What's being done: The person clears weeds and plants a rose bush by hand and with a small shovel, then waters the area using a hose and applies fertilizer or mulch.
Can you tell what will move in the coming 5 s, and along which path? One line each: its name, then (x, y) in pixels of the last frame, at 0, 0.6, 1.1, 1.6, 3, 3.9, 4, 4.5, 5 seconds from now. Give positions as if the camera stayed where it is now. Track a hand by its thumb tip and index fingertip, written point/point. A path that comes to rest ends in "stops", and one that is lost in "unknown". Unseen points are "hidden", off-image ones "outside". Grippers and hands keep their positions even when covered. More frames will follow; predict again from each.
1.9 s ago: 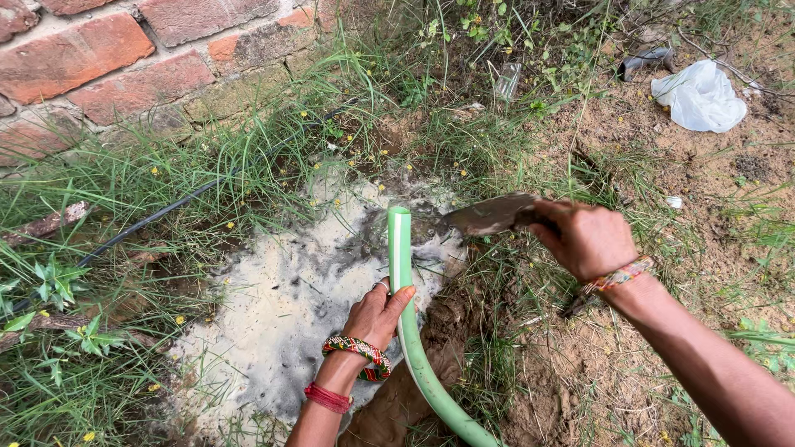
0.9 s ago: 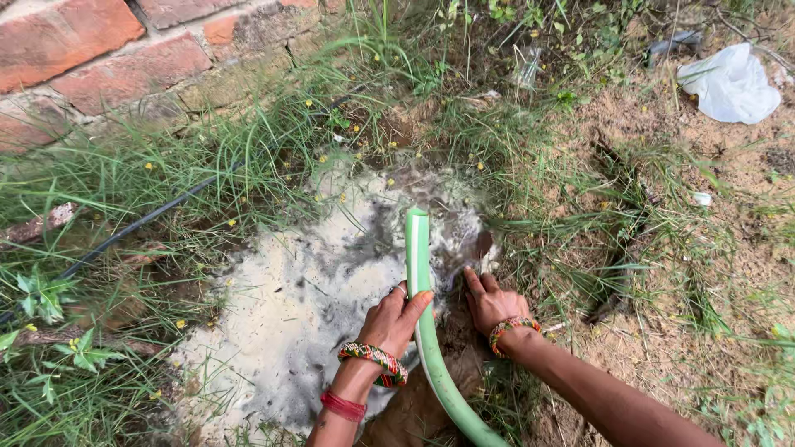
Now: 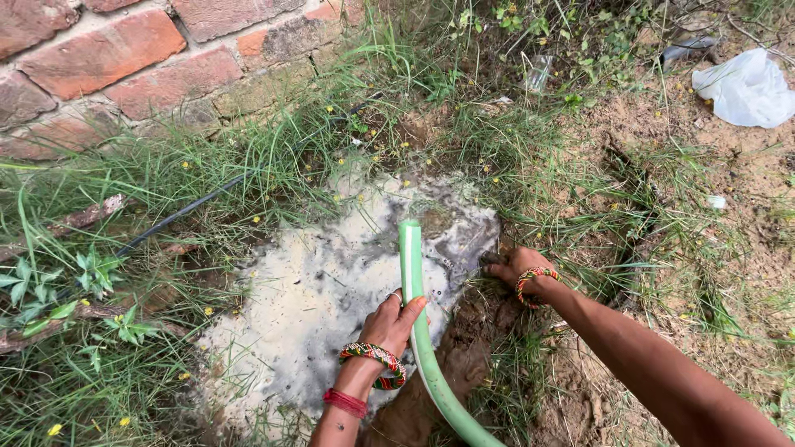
green garden hose: (420, 338) (435, 341) (434, 347) (442, 353) (436, 361) (426, 373) (423, 372) (450, 389) (454, 387)
small rusty hand shovel: (492, 258) (508, 262) (481, 230) (547, 173) (443, 288) (498, 188) (462, 202) (393, 204) (394, 252)
left hand: (422, 298)/(414, 307) (436, 309)/(428, 313) (439, 303)/(425, 312) (449, 307)/(431, 317) (437, 321)/(428, 325) (427, 326)/(416, 334) (425, 325)/(414, 334) (458, 353)/(432, 365) (460, 342)/(439, 349)
right hand: (488, 271)/(513, 269) (501, 277)/(515, 276) (498, 264)/(520, 262) (573, 216)/(590, 205) (433, 299)/(450, 295) (530, 201)/(518, 229) (504, 219)/(496, 243) (387, 222)/(390, 225) (404, 234)/(408, 228)

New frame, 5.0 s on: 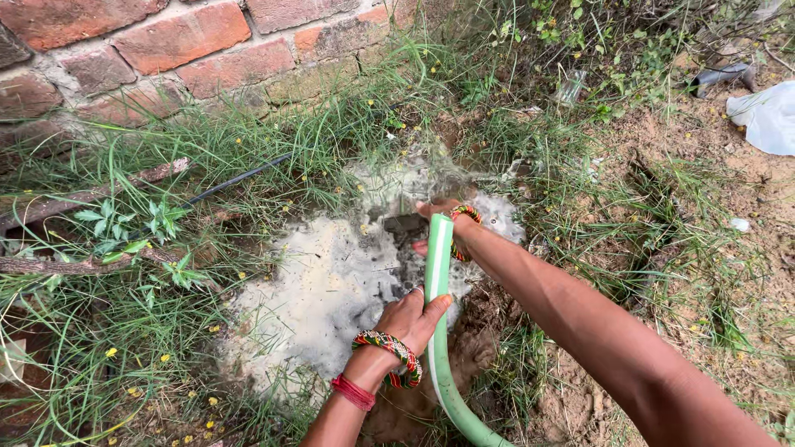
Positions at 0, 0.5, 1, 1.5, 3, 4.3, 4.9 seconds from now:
green garden hose: (437, 338) (430, 339) (445, 355) (445, 351) (521, 378) outside outside
small rusty hand shovel: (407, 227) (389, 217) (426, 213) (476, 219) (552, 358) (784, 379) outside
left hand: (448, 297)/(430, 307) (440, 296)/(424, 305) (459, 316)/(444, 320) (455, 304)/(433, 320) (506, 315)/(499, 337) (701, 407)/(648, 365) (727, 316)/(660, 292)
right hand: (418, 211)/(424, 209) (436, 213)/(424, 221) (446, 227)/(449, 230) (494, 278)/(503, 249) (542, 417)/(543, 407) outside/(790, 433) outside

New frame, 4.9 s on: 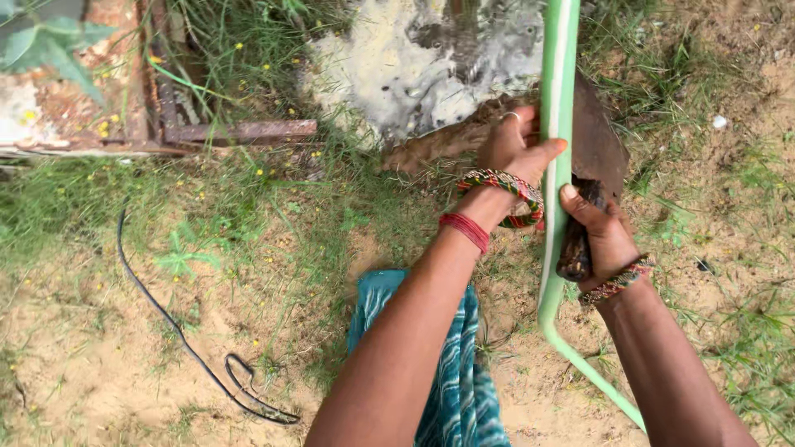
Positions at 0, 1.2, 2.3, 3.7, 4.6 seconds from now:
green garden hose: (555, 230) (436, 269) (379, 233) (189, 159) (135, 261)
small rusty hand shovel: (596, 155) (411, 221) (337, 185) (194, 131) (90, 186)
left hand: (561, 144)/(546, 112) (394, 272)/(358, 266) (309, 222)/(273, 212) (159, 138)/(127, 117) (58, 165)/(43, 119)
right hand: (567, 189)/(559, 191) (441, 266)/(441, 252) (351, 229)/(360, 205) (197, 183)/(197, 155) (65, 242)/(96, 206)

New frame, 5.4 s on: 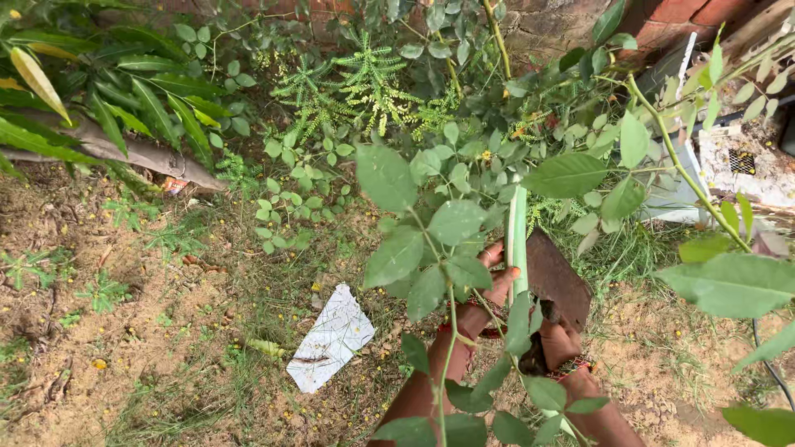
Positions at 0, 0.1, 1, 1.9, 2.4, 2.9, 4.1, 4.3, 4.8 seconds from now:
green garden hose: (518, 288) (519, 283) (511, 244) (449, 237) (456, 240) (428, 238) (393, 253) (395, 251) (392, 245)
small rusty hand shovel: (555, 286) (556, 277) (538, 253) (460, 214) (464, 228) (438, 234) (402, 228) (411, 225) (487, 231)
left hand: (517, 271)/(504, 241) (516, 263)/(501, 236) (507, 241)/(511, 231) (448, 231)/(443, 201) (452, 243)/(449, 222) (424, 240)/(424, 226) (401, 230)/(396, 201) (398, 234)/(398, 204) (396, 225)/(397, 194)
right hand: (540, 305)/(536, 302) (535, 302)/(531, 298) (519, 278)/(520, 286) (458, 252)/(449, 250) (459, 249)/(448, 253) (431, 249)/(427, 251) (401, 231)/(402, 242) (411, 234)/(409, 241) (478, 249)/(490, 254)

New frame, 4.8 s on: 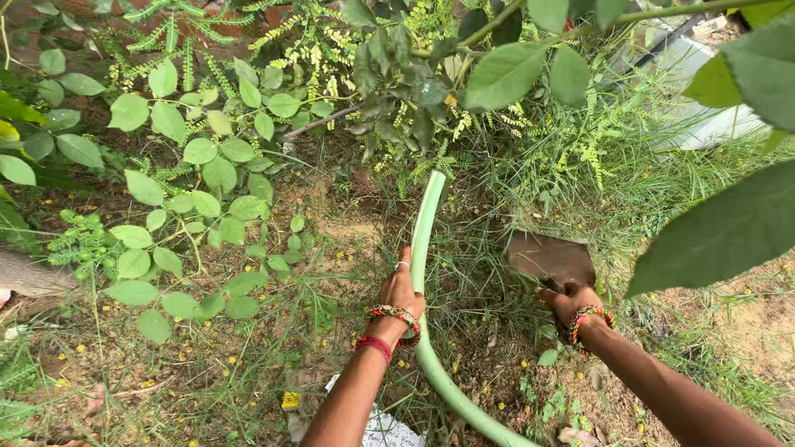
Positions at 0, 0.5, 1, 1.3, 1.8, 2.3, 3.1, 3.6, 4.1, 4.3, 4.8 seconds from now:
green garden hose: (420, 329) (421, 335) (400, 350) (400, 349) (374, 353) (374, 344) (386, 290) (324, 288) (288, 347) (292, 348) (286, 364)
small rusty hand shovel: (553, 263) (564, 276) (581, 267) (584, 286) stops
left hand: (415, 294)/(401, 245) (411, 311)/(398, 257) (389, 322)/(370, 271) (406, 316)/(383, 268) (401, 319)/(385, 270) (385, 330)/(361, 287) (386, 264)/(354, 234) (325, 241)/(303, 201) (304, 294)/(290, 248) (301, 293)/(286, 249) (294, 320)/(291, 291)
right hand: (537, 293)/(550, 293) (568, 321)/(584, 318) (561, 291)/(575, 288) (461, 286)/(467, 274) (474, 306)/(473, 299) (504, 276)/(502, 272) (481, 359)/(479, 333) (427, 409)/(438, 384) (372, 429)/(382, 426) (373, 431)/(382, 426) (369, 442)/(377, 443)

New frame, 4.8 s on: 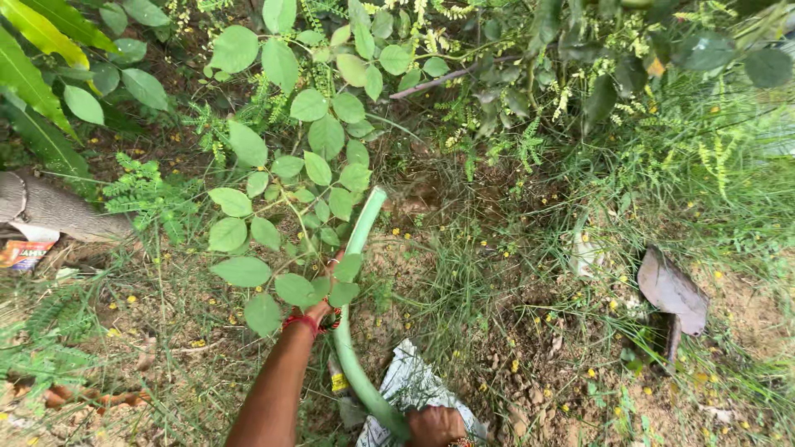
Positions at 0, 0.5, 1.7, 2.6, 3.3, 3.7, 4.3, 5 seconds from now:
green garden hose: (340, 333) (339, 328) (357, 318) stops
small rusty hand shovel: (672, 296) (672, 296) (597, 303) (605, 322) (605, 322) (605, 322) (605, 322) (561, 322)
left hand: (343, 288)/(342, 257) (340, 278)/(335, 267) (492, 292)/(493, 265) (542, 249)/(529, 244) (598, 245)/(574, 277) (506, 136)/(485, 129) (543, 119)/(535, 113) (474, 282)/(481, 248)
right hand: (411, 422)/(418, 424) (488, 343)/(484, 347) (564, 328)/(565, 325) (524, 196)/(513, 195) (439, 193)/(454, 184) (580, 167)/(506, 163) (500, 292)/(431, 272) (516, 372)/(516, 362)

